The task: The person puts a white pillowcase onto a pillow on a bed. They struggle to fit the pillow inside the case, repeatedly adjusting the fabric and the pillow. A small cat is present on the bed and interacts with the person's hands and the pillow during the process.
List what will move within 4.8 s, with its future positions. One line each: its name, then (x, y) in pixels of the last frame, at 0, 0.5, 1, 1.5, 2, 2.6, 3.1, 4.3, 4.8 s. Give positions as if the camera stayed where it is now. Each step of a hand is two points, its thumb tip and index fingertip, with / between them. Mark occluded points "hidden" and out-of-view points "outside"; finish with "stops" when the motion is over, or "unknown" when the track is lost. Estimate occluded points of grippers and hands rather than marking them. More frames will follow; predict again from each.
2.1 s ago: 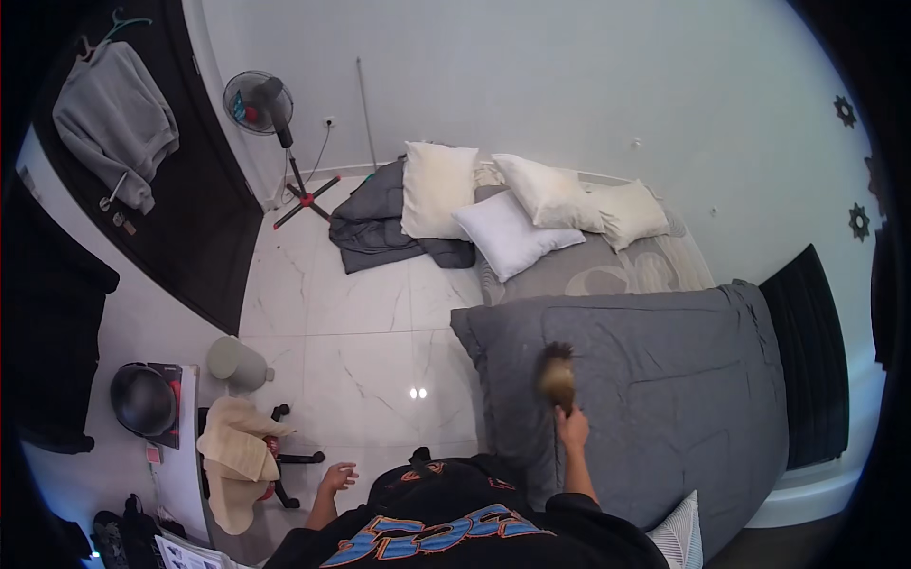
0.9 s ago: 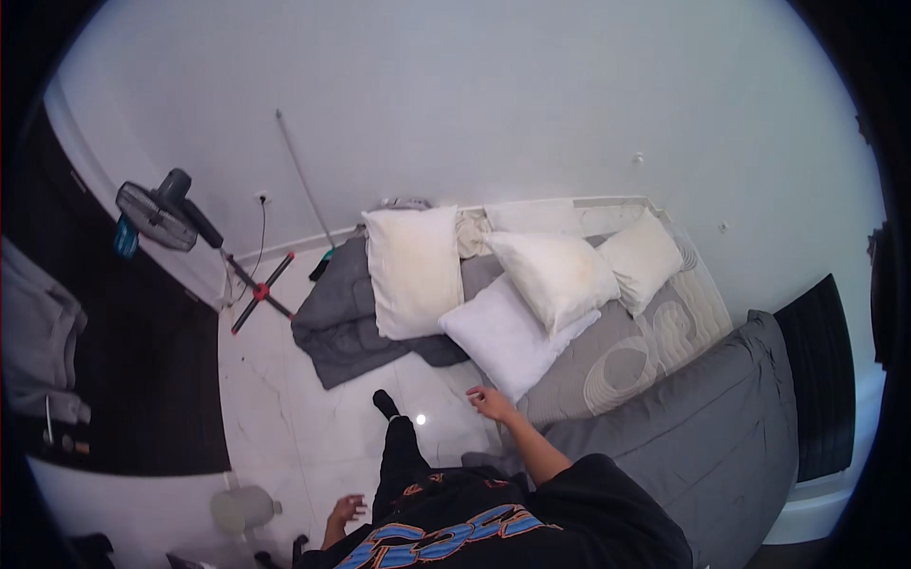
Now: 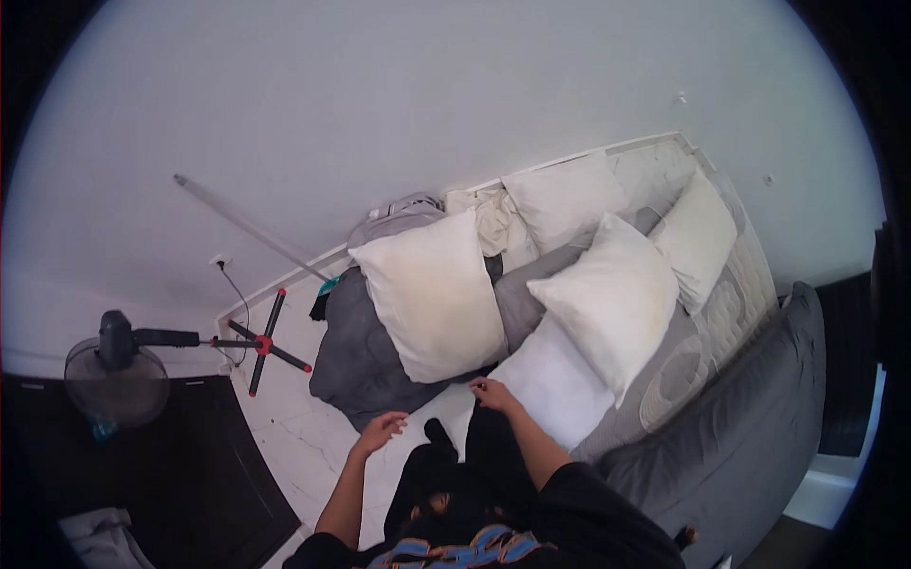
plain white pillow: (431, 297) (431, 297) (421, 322) (434, 368) (441, 361) (421, 329) (422, 365) (451, 332) (549, 471)
white pillowcase: (487, 220) (487, 220) (487, 220) (487, 220) (483, 214) (484, 217) (425, 312) (644, 462) outside
left hand: (398, 420)/(404, 414) (423, 264)/(421, 242) (411, 327)/(409, 317) (423, 376)/(420, 368) (438, 378)/(437, 370) (442, 353)/(434, 346) (430, 377)/(430, 372) (403, 329)/(402, 332) (515, 442)/(495, 436)
right hand: (471, 390)/(471, 386) (498, 275)/(497, 273) (499, 274)/(500, 267) (491, 251)/(495, 251) (528, 234)/(527, 240) (482, 305)/(476, 300) (431, 383)/(436, 370) (704, 492)/(714, 480) outside

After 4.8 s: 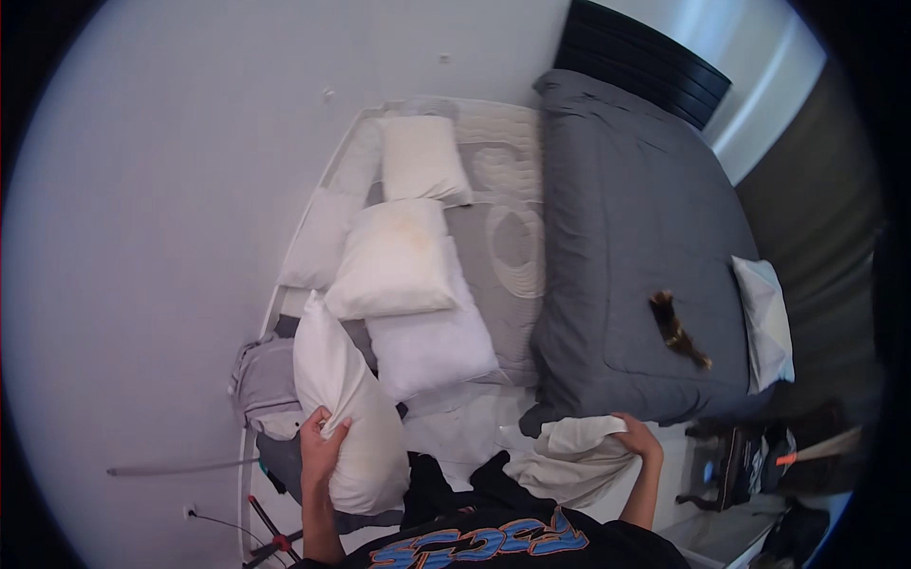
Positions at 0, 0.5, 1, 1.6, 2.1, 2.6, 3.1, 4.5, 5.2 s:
plain white pillow: (349, 413) (316, 401) (367, 388) stops
white pillow with yellowish stain: (394, 259) (394, 259) (394, 259) (401, 254) (552, 228) (723, 309) (718, 322) (758, 324) (758, 324)
white pillowcase: (569, 458) (644, 465) (627, 389) (621, 413) (642, 457) (642, 485) (700, 432) (843, 330) (802, 308)
left hand: (348, 419)/(337, 428) (269, 383)/(257, 381) (411, 332)/(403, 335) (386, 282)/(375, 302) (542, 202)/(524, 210) (739, 195)/(727, 188) (622, 202)/(618, 193) (778, 344)/(781, 320) (801, 260)/(798, 260)
right hand: (613, 433)/(615, 413) (654, 461)/(657, 447) (664, 374)/(661, 363) (666, 453)/(670, 447) (681, 484)/(681, 478) (660, 463)/(658, 456) (738, 414)/(733, 403) (846, 320)/(843, 298) (831, 278)/(833, 266)

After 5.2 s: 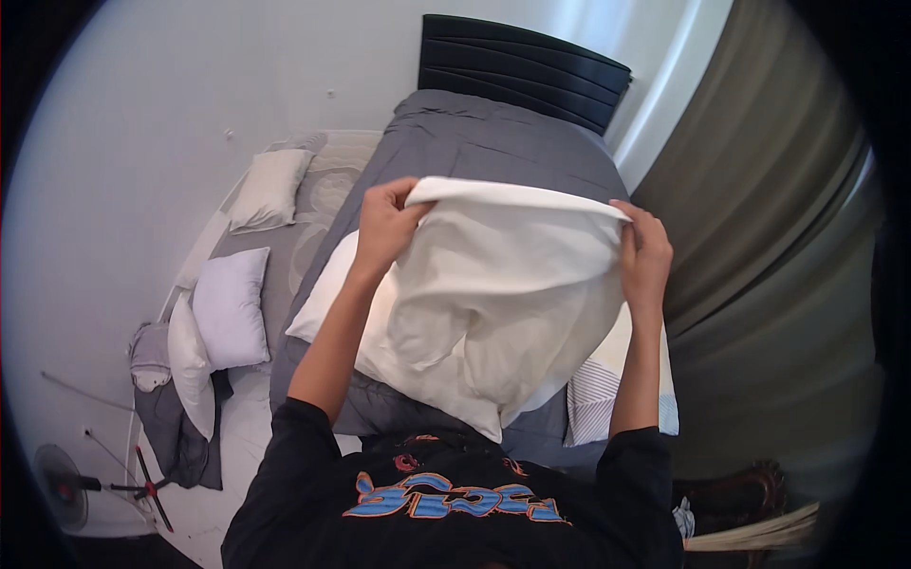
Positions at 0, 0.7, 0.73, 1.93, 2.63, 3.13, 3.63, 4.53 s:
white pillowcase: (498, 292) (464, 264) (430, 240) (390, 276) (434, 215) (419, 192) (359, 237) (316, 102)
left hand: (438, 197)/(442, 201) (391, 307)/(401, 285) (394, 295)/(404, 266) (319, 311)/(318, 307) (389, 141)/(392, 140) (297, 114)/(312, 104) (314, 159)/(305, 138) (260, 10)/outside
right hand: (626, 228)/(619, 200) (505, 136)/(498, 128) (508, 124)/(498, 120) (436, 339)/(446, 327) (508, 194)/(503, 192) (534, 186)/(529, 185) (433, 194)/(424, 192) (439, 144)/(426, 134)

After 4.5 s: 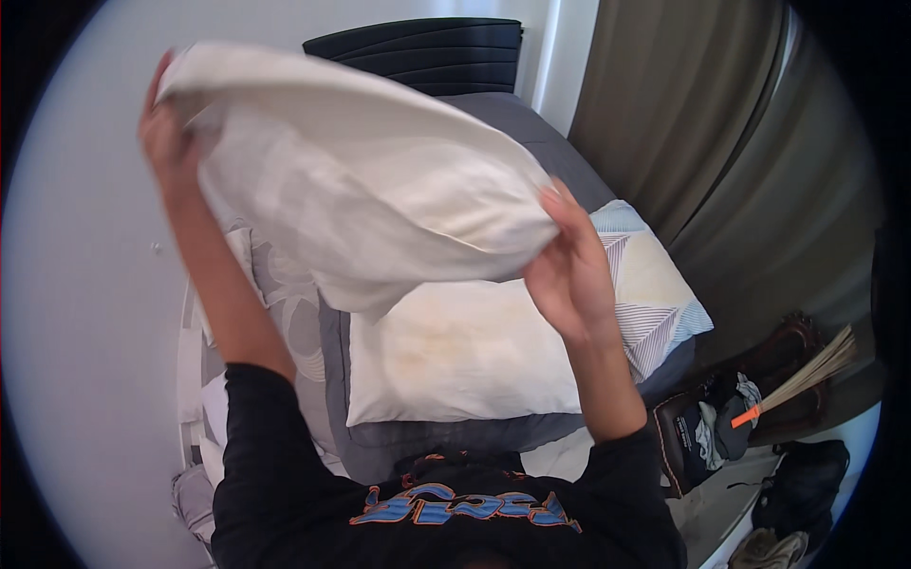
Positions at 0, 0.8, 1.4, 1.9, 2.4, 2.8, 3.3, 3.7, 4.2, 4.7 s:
white pillow with yellowish stain: (463, 353) (463, 353) (448, 376) (370, 444) (266, 419) (495, 342) (622, 354) (562, 411) (565, 402) (578, 413)
white pillowcase: (363, 178) (494, 352) (446, 366) (432, 351) (462, 317) (458, 330) (456, 336) (452, 334) (388, 343) (398, 349)
left hand: (178, 79)/(181, 57) (478, 268)/(483, 248) (349, 410)/(350, 411) (264, 503)/(260, 498) (266, 562)/(228, 542) (272, 295)/(289, 299) (424, 328)/(420, 335) (412, 345)/(412, 351) (325, 359)/(307, 369) (425, 409)/(411, 382)
right hand: (556, 195)/(529, 184) (579, 423)/(581, 420) (457, 283)/(457, 270) (424, 233)/(430, 232) (404, 345)/(386, 258) (589, 322)/(627, 269) (607, 415)/(634, 397) (514, 472)/(514, 443) (587, 348)/(600, 329) (595, 353)/(597, 357)

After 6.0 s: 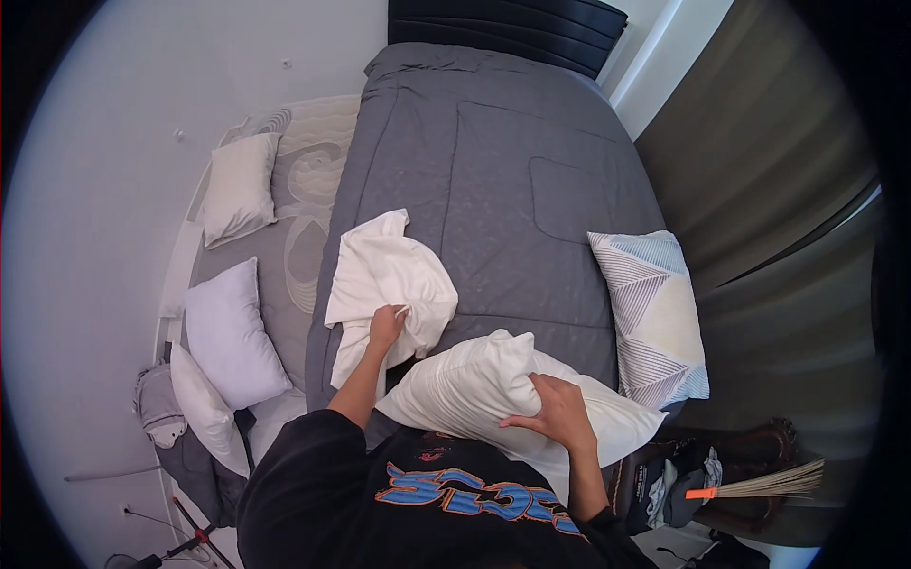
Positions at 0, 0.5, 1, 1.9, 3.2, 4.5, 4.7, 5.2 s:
white pillow with yellowish stain: (498, 403) (512, 403) (537, 416) (556, 395) (549, 334) (601, 331) (596, 321) (585, 291)
white pillowcase: (390, 292) (389, 290) (413, 305) (466, 318) (573, 250) (612, 253) (629, 249) (630, 228)
left hand: (408, 312)/(403, 310) (391, 268)/(387, 269) (493, 282)/(501, 273) (539, 372)/(559, 356) (507, 270)/(533, 244) (568, 329)/(588, 313) (566, 272)/(585, 261) (594, 269)/(607, 259)
right hand: (504, 425)/(531, 379) (511, 423)/(530, 381) (506, 423)/(512, 378) (534, 346)/(583, 318) (630, 317)/(673, 318) (588, 273)/(602, 255) (586, 280)/(597, 261) (598, 249)/(611, 228)

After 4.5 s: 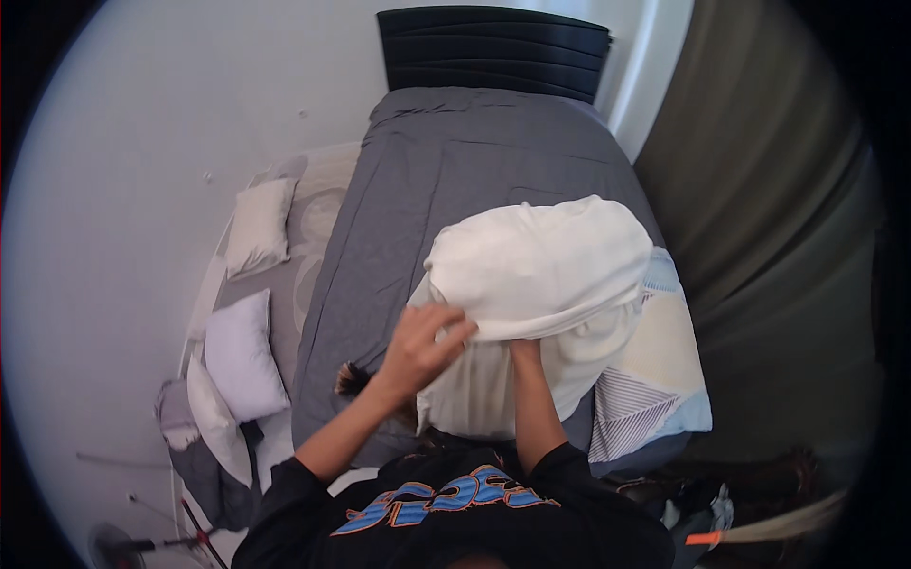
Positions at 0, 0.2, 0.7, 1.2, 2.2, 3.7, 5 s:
white pillow with yellowish stain: (512, 349) (509, 338) (504, 309) (466, 310) (430, 321) (507, 408) (492, 399)
white pillowcase: (538, 267) (539, 259) (558, 237) (501, 232) (430, 251) (430, 327) (410, 295)
left hand: (456, 342)/(470, 325) (436, 283)/(446, 270) (462, 278)/(464, 265) (419, 258)/(424, 249) (333, 327)/(355, 330) (396, 397)/(397, 394) (403, 323)/(407, 301)
right hand: (495, 288)/(508, 269) (496, 296)/(507, 276) (514, 264)/(530, 242) (459, 270)/(480, 254) (527, 266)/(550, 255) (424, 450)/(428, 434) (453, 356)/(467, 316)

